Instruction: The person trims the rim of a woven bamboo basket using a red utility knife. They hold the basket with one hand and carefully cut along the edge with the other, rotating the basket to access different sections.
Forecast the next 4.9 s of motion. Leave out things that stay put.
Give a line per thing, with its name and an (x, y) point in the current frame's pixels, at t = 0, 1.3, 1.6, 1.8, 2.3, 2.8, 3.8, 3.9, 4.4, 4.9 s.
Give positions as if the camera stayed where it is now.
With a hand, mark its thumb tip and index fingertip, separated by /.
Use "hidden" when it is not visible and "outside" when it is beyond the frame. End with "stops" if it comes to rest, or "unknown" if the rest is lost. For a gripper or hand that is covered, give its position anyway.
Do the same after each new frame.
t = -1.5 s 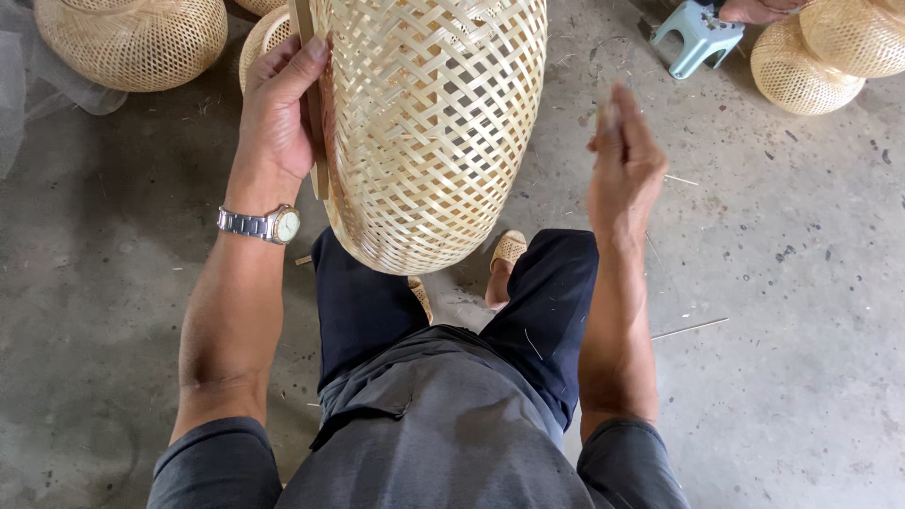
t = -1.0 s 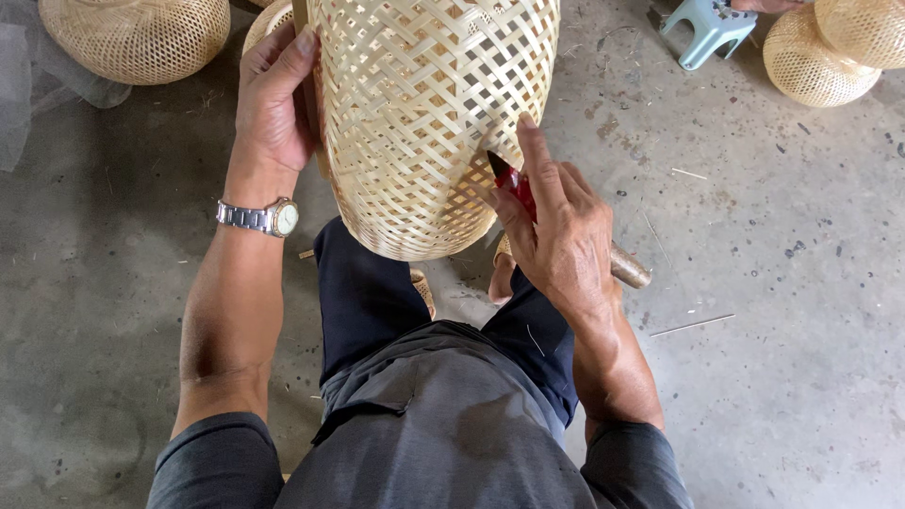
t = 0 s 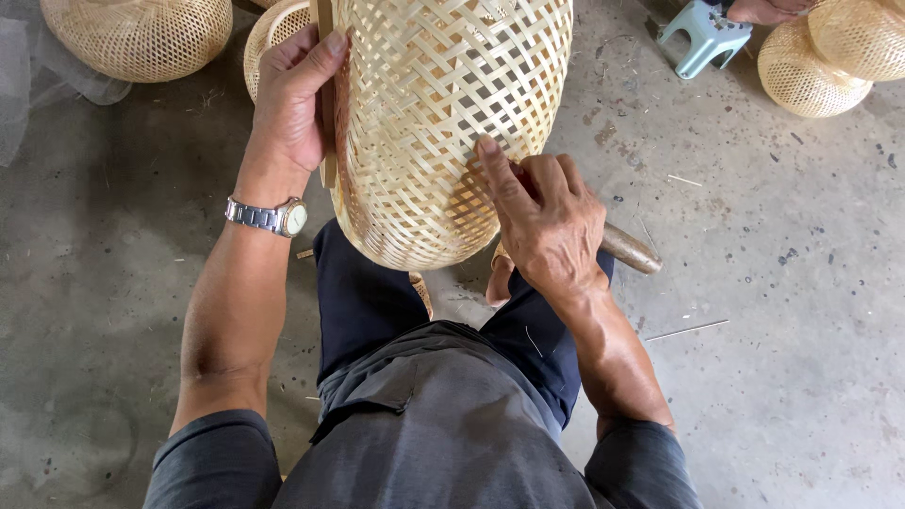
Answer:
round woven bamboo basket: (448, 120) (406, 100) (403, 96) (396, 100) (397, 108) (453, 125) (479, 111) (483, 109) (454, 77) (356, 25)
knife with red-wrapped blade: (580, 226) (609, 249) (571, 245) (562, 232) (547, 188) (551, 180) (574, 188) (570, 197) (548, 233) (519, 308)
left hand: (332, 40)/(353, 32) (260, 3)/(297, 8) (259, 13)/(289, 4) (259, 32)/(289, 23) (273, 50)/(300, 27) (324, 104)/(351, 89) (385, 74)/(415, 67) (378, 73)/(409, 77) (338, 58)/(366, 64) outside
right hand: (494, 184)/(485, 132) (658, 167)/(659, 146) (557, 194)/(561, 204) (548, 179)/(548, 170) (556, 111)/(527, 115) (577, 91)/(545, 106) (569, 138)/(553, 151) (572, 145)/(555, 160) (568, 169)/(548, 178) (501, 263)/(495, 265)

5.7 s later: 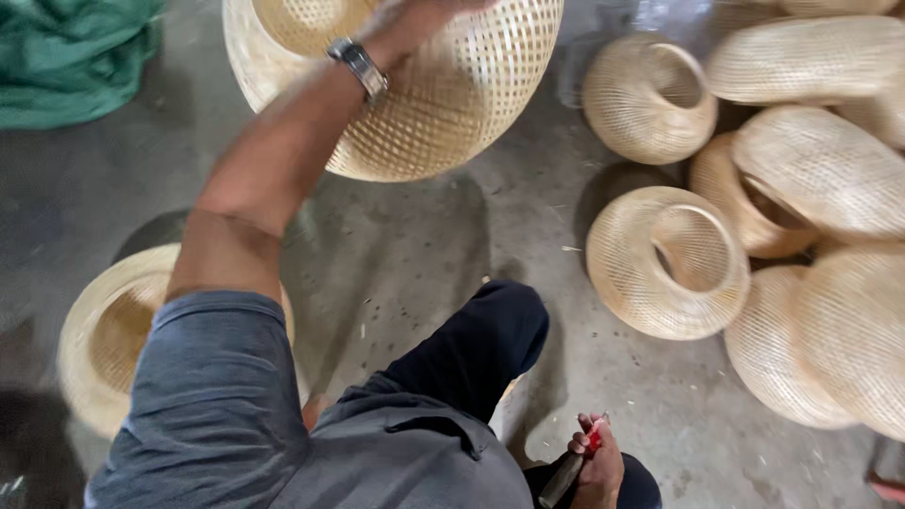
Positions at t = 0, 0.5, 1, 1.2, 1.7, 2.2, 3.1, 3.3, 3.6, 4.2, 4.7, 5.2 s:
round woven bamboo basket: (403, 64) (210, 233) (105, 325) (76, 351) (105, 357) (126, 349) hidden hidden hidden hidden hidden hidden
round woven bamboo basket: (667, 262) (667, 262) (667, 262) (667, 262) (667, 262) (667, 262) (667, 262) (667, 262) (677, 203) (643, 219) (611, 248) (622, 252)
knife with red-wrapped blade: (577, 460) (581, 434) (580, 434) (577, 439) (578, 439) (561, 457) (684, 474) (687, 483) (685, 490) (671, 476) (682, 464) (678, 458)
right hand: (603, 408)/(593, 404) (603, 389)/(591, 386) (599, 385)/(589, 382) (595, 387)/(587, 385) (598, 386)/(591, 384) (582, 405)/(580, 404) (714, 448)/(706, 440) (715, 455)/(709, 446) (713, 465)/(707, 457) (691, 451)/(688, 444) (698, 441)/(696, 430) (703, 438)/(696, 427)

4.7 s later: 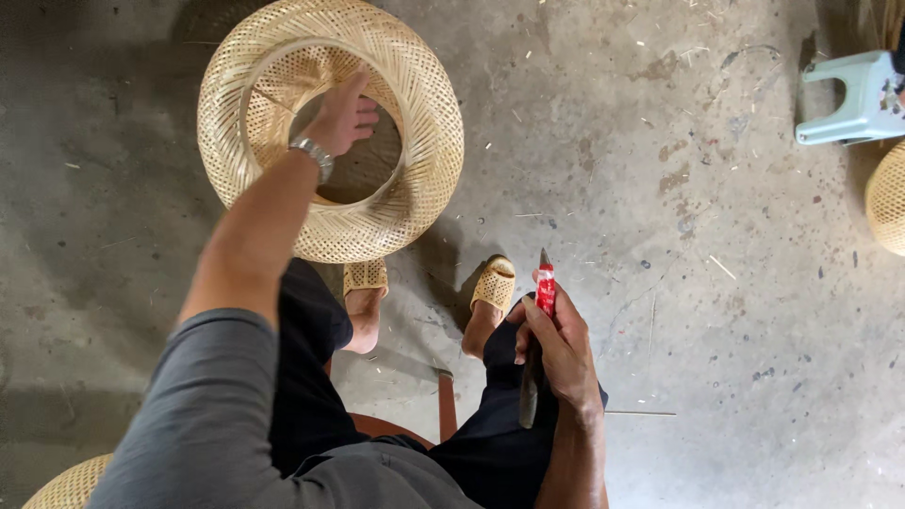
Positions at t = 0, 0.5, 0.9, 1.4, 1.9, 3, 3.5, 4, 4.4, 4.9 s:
round woven bamboo basket: (331, 130) (340, 131) (400, 184) hidden outside outside outside outside outside hidden
knife with red-wrapped blade: (537, 336) (531, 330) (534, 317) (514, 389) (506, 382) (501, 380) (501, 376) (512, 391) (459, 445) (446, 456)
left hand: (360, 66)/(362, 81) (372, 70)/(383, 70) (367, 84)/(383, 80) (294, 269)/(326, 239) (247, 354)/(275, 318) (350, 426)/(339, 347) (356, 418)/(361, 358) (325, 383)/(319, 339) (319, 374)/(311, 323) (333, 382)/(325, 334)
right hand: (532, 304)/(529, 277) (533, 296)/(528, 271) (548, 270)/(528, 273) (536, 355)/(519, 320) (514, 346)/(500, 319) (515, 342)/(495, 307) (511, 337)/(487, 311) (521, 381)/(503, 340) (398, 436)/(427, 390) (380, 440)/(385, 397)

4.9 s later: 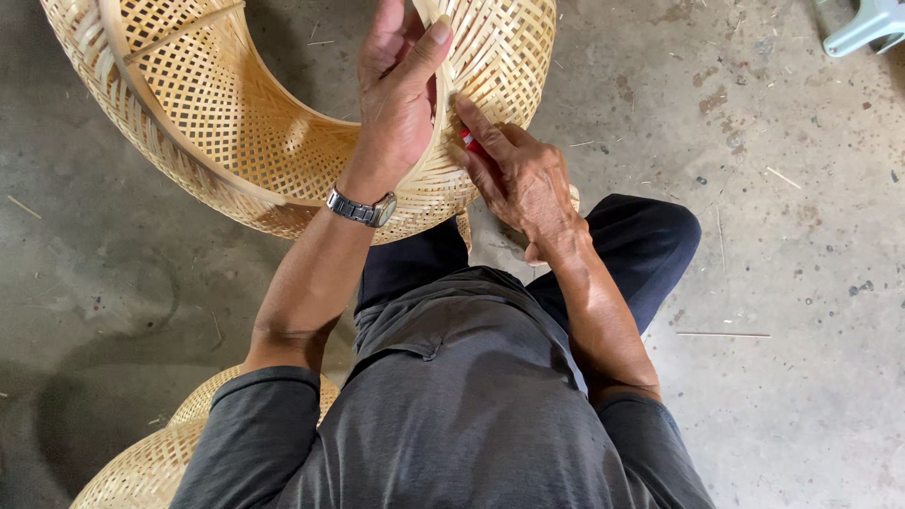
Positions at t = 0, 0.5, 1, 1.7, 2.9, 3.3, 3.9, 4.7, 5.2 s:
round woven bamboo basket: (300, 85) (298, 88) (293, 92) (302, 94) (285, 92) (285, 92) (282, 90) stops
knife with red-wrapped blade: (509, 167) (517, 170) (531, 195) (533, 205) (490, 229) (496, 228) (488, 227) (504, 189) (495, 190)
left hand: (439, 34)/outside (429, 35)/outside (422, 75)/outside (451, 119)/(410, 38) (444, 127)/(406, 52) (449, 128)/(409, 55) (443, 125)/(401, 54) (435, 123)/(391, 49) (434, 122)/(393, 50)
right hand: (458, 160)/(466, 97) (487, 160)/(491, 109) (521, 155)/(534, 116) (527, 154)/(538, 117) (462, 224)/(465, 129) (470, 217)/(478, 123) (464, 219)/(469, 124) (467, 164)/(489, 112) (461, 163)/(479, 116)

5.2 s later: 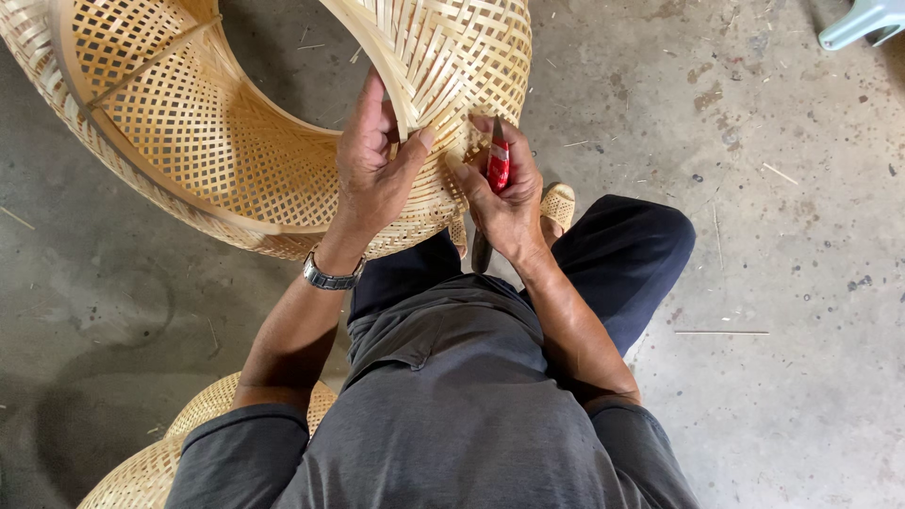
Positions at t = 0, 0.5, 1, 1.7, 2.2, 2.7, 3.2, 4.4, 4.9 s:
knife with red-wrapped blade: (492, 195) (493, 194) (498, 195) (508, 201) (506, 224) (505, 218) (506, 220) (482, 201) (495, 196)
left hand: (430, 128)/(387, 56) (430, 130)/(387, 58) (426, 128)/(387, 56) (402, 130)/(402, 67) (427, 123)/(402, 66) (438, 133)/(401, 64) (410, 121)/(394, 61) (423, 134)/(410, 77) (422, 138)/(408, 78)
right hand: (457, 168)/(476, 120) (460, 168)/(474, 123) (464, 171)/(478, 123) (501, 169)/(492, 130) (482, 190)/(479, 173) (478, 182)/(476, 178) (474, 187)/(474, 174) (463, 190)/(444, 128) (460, 187)/(436, 123)

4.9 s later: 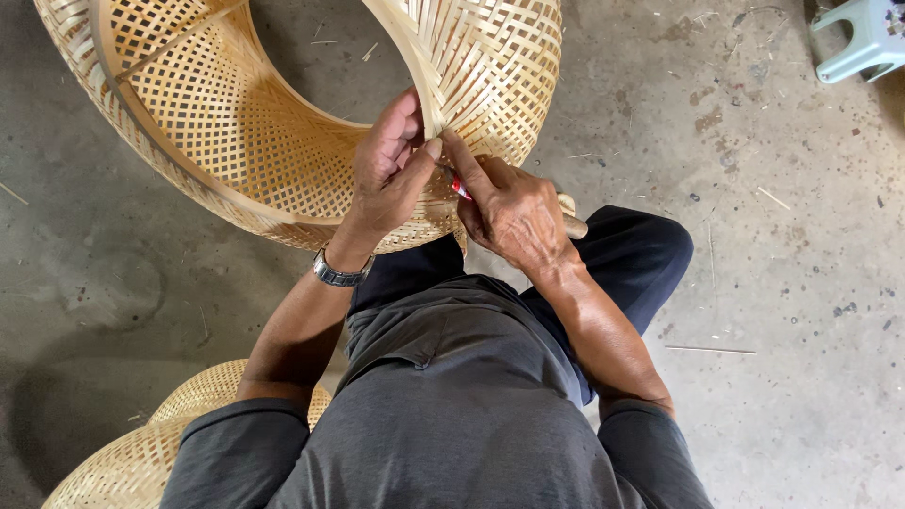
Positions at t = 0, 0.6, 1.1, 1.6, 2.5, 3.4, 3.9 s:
round woven bamboo basket: (297, 91) (299, 95) (308, 96) (304, 100) (308, 91) (305, 96) (317, 99)
knife with red-wrapped blade: (503, 204) (509, 198) (530, 199) (532, 207) (491, 235) (531, 191) (545, 181)
right hand: (469, 193)/(452, 127) (472, 193)/(451, 137) (498, 170)/(487, 127) (488, 183)/(504, 135) (451, 231)/(466, 140) (492, 184)/(469, 124) (495, 178)/(469, 127)

